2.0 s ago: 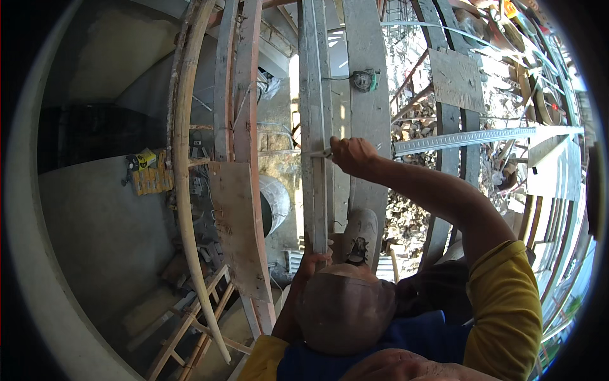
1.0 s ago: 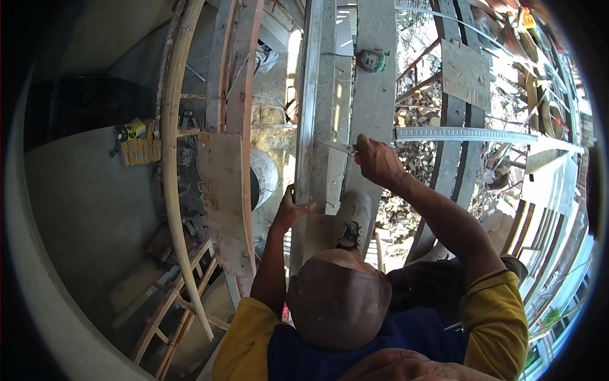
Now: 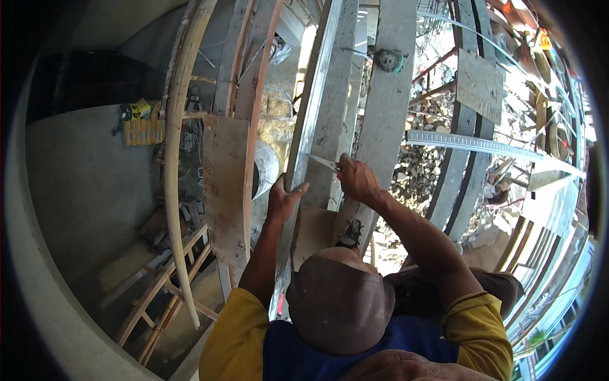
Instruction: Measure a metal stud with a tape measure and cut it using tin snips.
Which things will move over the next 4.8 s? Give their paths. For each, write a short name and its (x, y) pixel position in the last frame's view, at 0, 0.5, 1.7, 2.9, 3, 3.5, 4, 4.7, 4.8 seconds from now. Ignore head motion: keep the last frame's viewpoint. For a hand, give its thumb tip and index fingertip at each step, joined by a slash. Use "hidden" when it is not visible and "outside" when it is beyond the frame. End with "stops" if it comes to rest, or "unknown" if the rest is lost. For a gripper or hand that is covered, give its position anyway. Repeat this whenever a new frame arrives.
long galvanized metal stud: (304, 133) (283, 77) (215, 83) (322, 116) (324, 116) (320, 112) (313, 116) stops
red-handled tin snips: (337, 170) (346, 179) (296, 188) (416, 219) (418, 220) (413, 210) (407, 213) stops
left hand: (307, 185)/(297, 179) (289, 72)/(289, 73) (234, 86)/(210, 83) (349, 117)/(348, 123) (351, 117)/(349, 123) (342, 107)/(339, 115) (336, 115)/(335, 119) (339, 119)/(335, 124) (339, 119)/(336, 124)
right hand: (342, 170)/(344, 161) (334, 196)/(346, 179) (288, 206)/(296, 185) (415, 234)/(420, 234) (420, 234)/(421, 229) (413, 221)/(411, 219) (405, 219)/(410, 219) (400, 216)/(406, 218) (400, 215)/(404, 218)

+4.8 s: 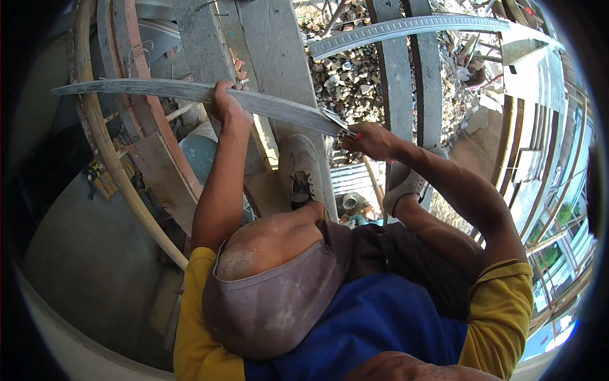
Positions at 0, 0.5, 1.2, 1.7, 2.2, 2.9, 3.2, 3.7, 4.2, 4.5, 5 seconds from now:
long galvanized metal stud: (198, 92) (200, 95) (196, 96) (189, 97) (188, 103) (189, 105) (187, 108) (188, 106) (178, 104) (180, 100) (179, 98)
red-handled tin snips: (350, 132) (347, 139) (346, 139) (376, 149) (345, 142) (341, 147) (334, 148) (336, 145) (364, 138) (349, 117) (342, 113)
left hand: (227, 80)/(227, 86) (228, 85)/(227, 90) (221, 88)/(225, 89) (205, 89)/(211, 89) (207, 97)/(212, 93) (208, 102)/(213, 100) (205, 106)/(210, 102) (211, 103)/(215, 101) (199, 88)/(203, 95) (189, 79)/(197, 90) (188, 78)/(197, 87)
right hand: (343, 145)/(354, 145) (340, 149)/(354, 150) (341, 154)/(351, 151) (382, 161)/(383, 157) (355, 158)/(354, 153) (342, 161)/(358, 161) (337, 162)/(354, 160) (342, 153)/(355, 153) (370, 157)/(371, 152) (355, 113)/(350, 104) (341, 106)/(339, 95)

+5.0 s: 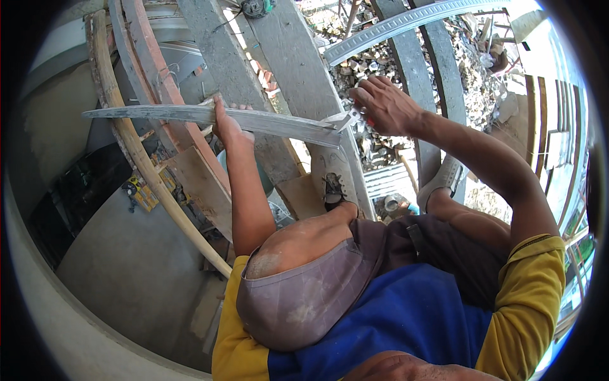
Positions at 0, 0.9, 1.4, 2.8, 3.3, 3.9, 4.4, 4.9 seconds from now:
long galvanized metal stud: (209, 114) (210, 112) (216, 115) (216, 116) (220, 112) (221, 114) (221, 117) (217, 119)
red-handled tin snips: (363, 114) (379, 123) (376, 137) (362, 138) (368, 131) (367, 137) (368, 144) (389, 147)
left hand: (215, 96)/(226, 103) (217, 102)/(227, 102) (206, 119)/(227, 104) (212, 119)/(236, 108) (217, 116)/(239, 100) (226, 119)/(246, 106) (226, 120)/(242, 110) (233, 108)/(244, 108)
right hand: (361, 107)/(358, 97) (392, 138)/(385, 133) (386, 157)/(376, 150) (363, 150)/(370, 148) (359, 145)/(376, 138) (365, 151)/(377, 151) (362, 160)/(379, 164) (397, 160)/(398, 152)

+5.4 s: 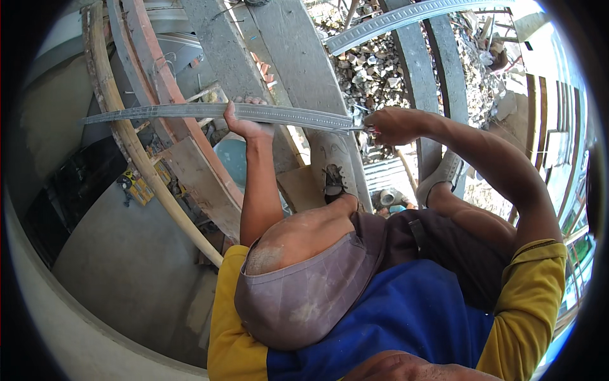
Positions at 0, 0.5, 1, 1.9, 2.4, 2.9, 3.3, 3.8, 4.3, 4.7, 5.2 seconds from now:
red-handled tin snips: (364, 129) (364, 135) (363, 132) (361, 130) (357, 129) (392, 121) (361, 112) (367, 114) (385, 132) (375, 127) (373, 126)
left hand: (228, 101)/(238, 101) (230, 106)/(241, 107) (236, 103)/(248, 106) (243, 98)/(247, 97) (248, 99)/(253, 99) (232, 90)/(237, 101) (228, 86)/(233, 98) (240, 89)/(241, 93) (215, 104)/(240, 98) (233, 91)/(244, 93) (240, 90)/(254, 99)
right hand: (375, 142)/(376, 133) (370, 147)/(383, 140) (369, 145)/(379, 140) (365, 145)/(371, 137) (360, 142)/(371, 138) (401, 135)/(399, 124) (368, 112)/(361, 95) (379, 116)/(370, 114) (394, 142)/(396, 139) (384, 136)/(379, 130) (369, 136)/(378, 134)

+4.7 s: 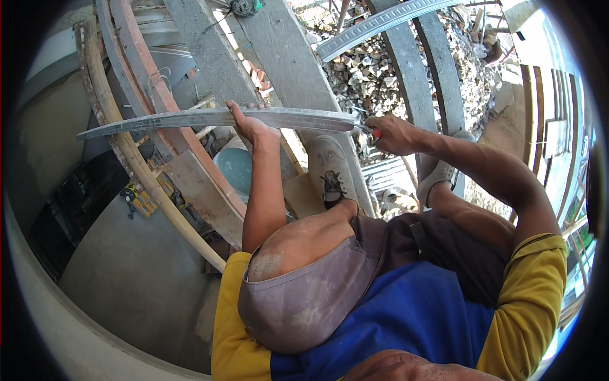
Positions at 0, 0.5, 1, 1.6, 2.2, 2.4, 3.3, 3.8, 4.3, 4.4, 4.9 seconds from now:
red-handled tin snips: (370, 130) (369, 130) (365, 136) (386, 143) (369, 134) (369, 136) (367, 127) (377, 124) (366, 107) (369, 105) (365, 120)
left hand: (229, 102)/(240, 103) (235, 101)/(250, 109) (242, 106)/(253, 112) (242, 115)/(250, 113) (229, 114)/(249, 113) (231, 114)/(251, 114) (240, 107)/(248, 107) (242, 108)/(246, 113) (241, 107)/(244, 112) (240, 107)/(243, 111) (247, 104)/(247, 112)
right hand: (380, 139)/(375, 133) (365, 140)/(374, 137) (360, 150)/(372, 146) (395, 157)/(394, 144) (377, 145)/(376, 136) (374, 148)/(380, 143) (377, 131)/(379, 131) (392, 130)/(392, 125) (372, 106)/(366, 95) (374, 102)/(368, 91) (378, 129)/(382, 130)

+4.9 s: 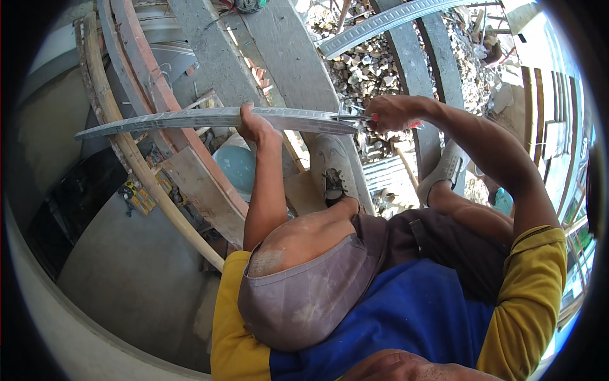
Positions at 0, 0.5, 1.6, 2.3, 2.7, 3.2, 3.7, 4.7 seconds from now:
red-handled tin snips: (366, 118) (360, 118) (373, 125) (369, 126) (369, 128) (371, 131) (387, 127) (373, 140)
left hand: (247, 102)/(247, 109) (247, 101)/(250, 106) (241, 103)/(251, 107) (248, 103)/(254, 108) (250, 103)/(256, 107) (251, 107)/(257, 110) (241, 114)/(250, 108) (244, 129)/(250, 118)
right hand: (379, 127)/(383, 128) (367, 115)/(368, 114) (383, 131)/(381, 127) (366, 140)/(374, 135) (367, 141)/(375, 137) (370, 149)/(384, 150) (393, 145)/(393, 134) (378, 153)/(381, 146)

